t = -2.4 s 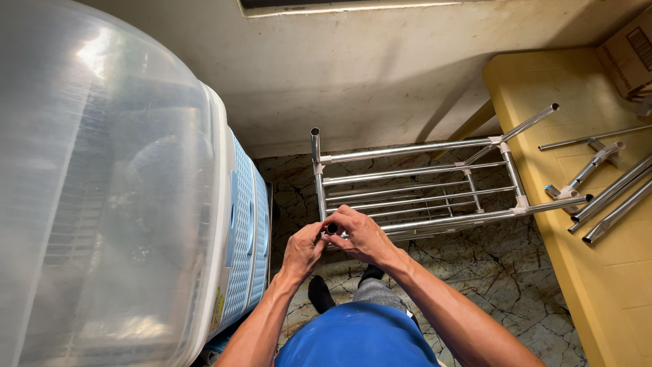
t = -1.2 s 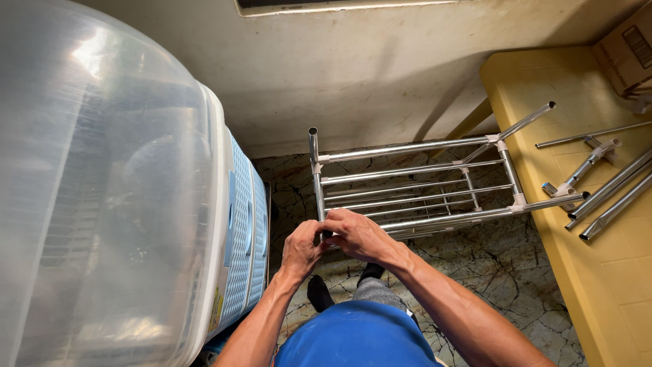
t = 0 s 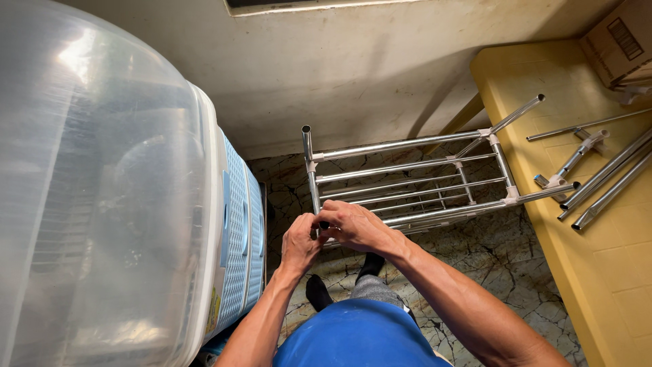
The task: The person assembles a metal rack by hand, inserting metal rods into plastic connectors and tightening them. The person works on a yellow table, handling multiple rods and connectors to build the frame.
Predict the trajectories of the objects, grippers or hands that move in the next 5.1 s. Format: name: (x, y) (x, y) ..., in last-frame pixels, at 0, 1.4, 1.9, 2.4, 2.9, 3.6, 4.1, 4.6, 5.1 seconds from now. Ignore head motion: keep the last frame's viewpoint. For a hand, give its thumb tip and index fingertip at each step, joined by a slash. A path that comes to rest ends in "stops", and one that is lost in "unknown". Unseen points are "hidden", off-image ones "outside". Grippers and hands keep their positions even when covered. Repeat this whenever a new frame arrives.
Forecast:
right hand: (320, 238)/(317, 223) (320, 235)/(326, 222) (319, 235)/(324, 220) (320, 231)/(334, 220) (320, 235)/(316, 220) (320, 229)/(328, 218) (318, 232)/(329, 222) stops

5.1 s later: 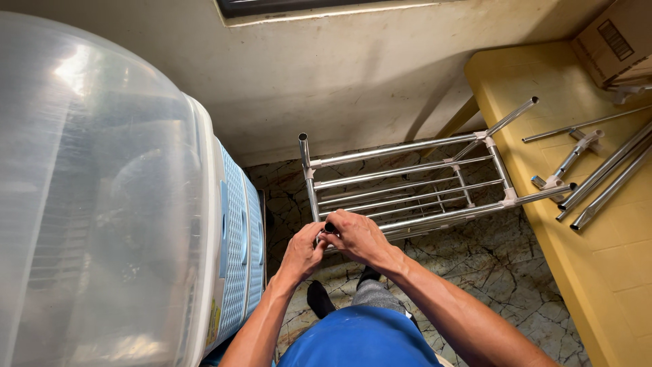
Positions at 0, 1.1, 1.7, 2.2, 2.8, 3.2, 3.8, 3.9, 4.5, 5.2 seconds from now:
left hand: (326, 241)/(327, 227) (324, 237)/(325, 225) (324, 239)/(332, 221) (329, 246)/(322, 233) (319, 250)/(319, 234) (320, 243)/(319, 238) (322, 246)/(326, 238) (324, 247)/(323, 241) (325, 249)/(321, 245) (316, 253)/(318, 249)
right hand: (323, 237)/(334, 229) (321, 238)/(331, 227) (320, 240)/(333, 228) (321, 250)/(332, 232) (314, 246)/(329, 235) (321, 245)/(325, 237) (311, 225)/(308, 233) (309, 221)/(311, 240) (312, 227)/(310, 241) (315, 231)/(312, 246)

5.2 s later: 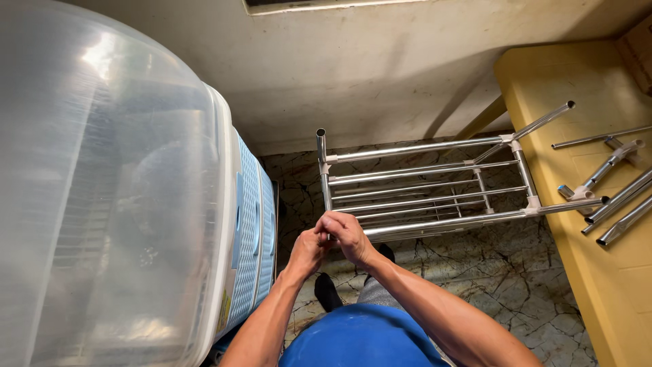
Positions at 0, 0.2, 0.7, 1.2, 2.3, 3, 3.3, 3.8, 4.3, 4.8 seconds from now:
left hand: (325, 242)/(328, 238) (333, 235)/(329, 236) (332, 238)/(337, 217) (329, 231)/(331, 225) (327, 240)/(337, 214) (332, 233)/(334, 215) (333, 233)/(340, 216) (334, 234)/(333, 218) (340, 232)/(335, 219) (325, 237)/(313, 242)
right hand: (327, 220)/(322, 235) (326, 213)/(321, 235) (337, 205)/(329, 209) (326, 233)/(334, 223) (328, 237)/(342, 226) (330, 235)/(343, 225) (329, 236)/(348, 229) (333, 235)/(340, 226) (353, 236)/(353, 220) (401, 228)/(400, 220)

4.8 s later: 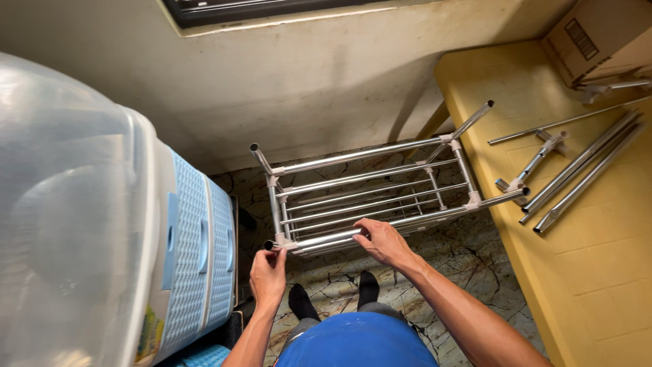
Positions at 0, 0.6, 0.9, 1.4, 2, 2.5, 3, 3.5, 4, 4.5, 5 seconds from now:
metal rack frame: (372, 196) (363, 196) (359, 201) stops
short crossbar with plastic connectors: (533, 164) (533, 164) (533, 164) (533, 164) (533, 164) (533, 164) (533, 164) (533, 164) (534, 167) (536, 174) (553, 199)
left hand: (284, 249)/(274, 255) (307, 247)/(296, 239) (308, 240)/(291, 236) (303, 253)/(298, 245) (364, 218)/(360, 208) (412, 191)/(412, 194) (492, 178)/(492, 186) (504, 190)/(501, 194) (505, 204)/(497, 207) (500, 199)/(492, 203) (500, 193)/(494, 195)
right hand: (355, 236)/(356, 227) (447, 222)/(457, 205) (469, 213)/(489, 192) (473, 227)/(487, 208) (489, 236)/(502, 223) (540, 220)/(535, 219) (556, 215)/(550, 218) (538, 201)/(536, 201) (503, 183)/(507, 191) (505, 191)/(510, 195) (520, 218)/(523, 216)

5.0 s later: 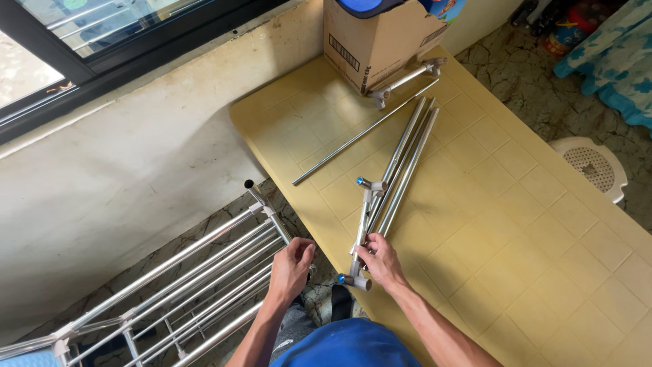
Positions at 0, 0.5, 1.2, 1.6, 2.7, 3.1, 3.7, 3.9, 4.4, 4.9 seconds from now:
short crossbar with plastic connectors: (362, 232) (346, 230) (326, 224) (321, 224) (305, 225) (306, 225) (302, 223) (301, 223) (306, 225) (307, 228)
long thin metal rod: (366, 131) (366, 131) (366, 131) (366, 131) (377, 126) (370, 143) (371, 152) (379, 151) (422, 195) (449, 272)
left hand: (311, 246)/(313, 245) (348, 236)/(340, 232) (331, 231)/(327, 229) (326, 230)/(324, 228) (313, 231)/(317, 231) (313, 230)/(316, 231) (308, 230)/(309, 225) stops
right hand: (357, 247)/(364, 239) (344, 249)/(344, 241) (353, 238)/(351, 218) (361, 245)/(359, 231) (319, 194)/(315, 176) (330, 207)/(324, 202) (334, 214)/(319, 210) (335, 216)/(321, 212) (353, 225)/(333, 218) (353, 229)/(347, 218)

